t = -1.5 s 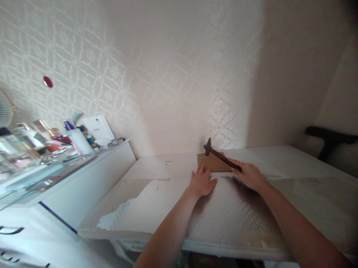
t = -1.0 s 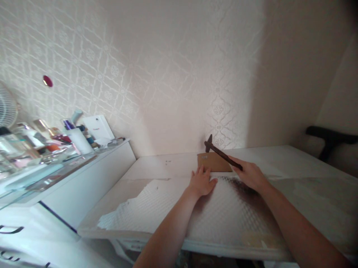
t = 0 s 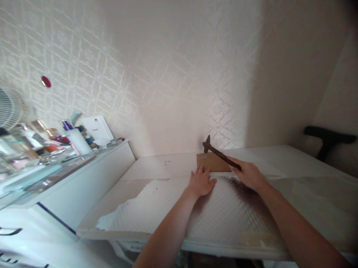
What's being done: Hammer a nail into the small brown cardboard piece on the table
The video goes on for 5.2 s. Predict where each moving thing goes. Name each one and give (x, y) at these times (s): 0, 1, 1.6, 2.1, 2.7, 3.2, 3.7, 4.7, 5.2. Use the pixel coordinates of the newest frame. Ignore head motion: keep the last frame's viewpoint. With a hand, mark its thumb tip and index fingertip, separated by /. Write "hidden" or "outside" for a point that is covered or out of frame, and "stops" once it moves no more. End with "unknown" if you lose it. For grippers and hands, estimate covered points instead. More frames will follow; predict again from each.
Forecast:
dark hammer with wooden handle: (220, 154) (232, 157) (235, 161) (244, 161) stops
tiny metal nail: (165, 165) (165, 165) (165, 165) (165, 165) (165, 165) hidden hidden (206, 153) (207, 153)
right hand: (233, 168)/(227, 157) (239, 167)/(235, 158) (241, 170)/(240, 165) (231, 168)/(229, 159) (219, 173)/(216, 168) stops

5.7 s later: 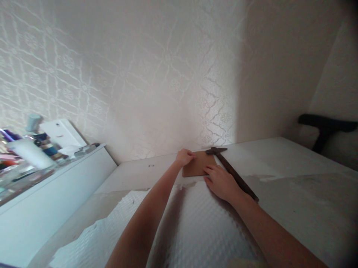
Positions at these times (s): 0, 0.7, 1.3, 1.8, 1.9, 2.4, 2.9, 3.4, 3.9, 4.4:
dark hammer with wooden handle: (230, 169) (230, 169) (230, 169) (222, 170) (220, 170) (207, 161) (196, 168) (198, 170) stops
left hand: (195, 157)/(194, 157) (193, 153)/(194, 154) (196, 173)/(197, 170) (203, 182)/(200, 172) stops
right hand: (206, 176)/(204, 172) (206, 176)/(204, 172) (213, 170)/(211, 164) (231, 175)/(234, 168) (229, 173)/(229, 170) (223, 172)/(217, 161) (216, 177)/(208, 160) stops

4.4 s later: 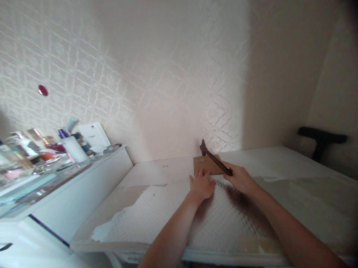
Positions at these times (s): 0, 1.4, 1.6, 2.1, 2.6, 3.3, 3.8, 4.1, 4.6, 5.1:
small brown cardboard piece: (210, 165) (210, 165) (210, 165) (210, 165) (210, 165) (210, 165) (206, 166) (200, 168) stops
right hand: (226, 176)/(218, 161) (226, 175)/(218, 161) (225, 176)/(218, 162) (225, 175)/(218, 162) (226, 175)/(219, 161) (226, 174)/(221, 160) (225, 174)/(220, 161) (226, 174)/(222, 160) (224, 175)/(219, 162) (218, 178)/(213, 163)

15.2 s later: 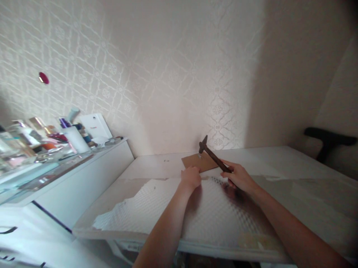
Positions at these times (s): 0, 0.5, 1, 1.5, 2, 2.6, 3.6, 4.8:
dark hammer with wooden handle: (216, 159) (216, 162) (217, 159) (216, 161) (217, 158) (217, 160) (223, 158) (215, 160)
small brown cardboard piece: (200, 163) (200, 163) (200, 163) (200, 163) (200, 163) (200, 163) (206, 164) (206, 168)
left hand: (196, 175)/(199, 173) (196, 175)/(198, 174) (197, 175)/(199, 173) (197, 175)/(199, 173) (197, 175)/(199, 173) (197, 175)/(199, 173) (204, 168)/(198, 162) (208, 172)/(202, 167)

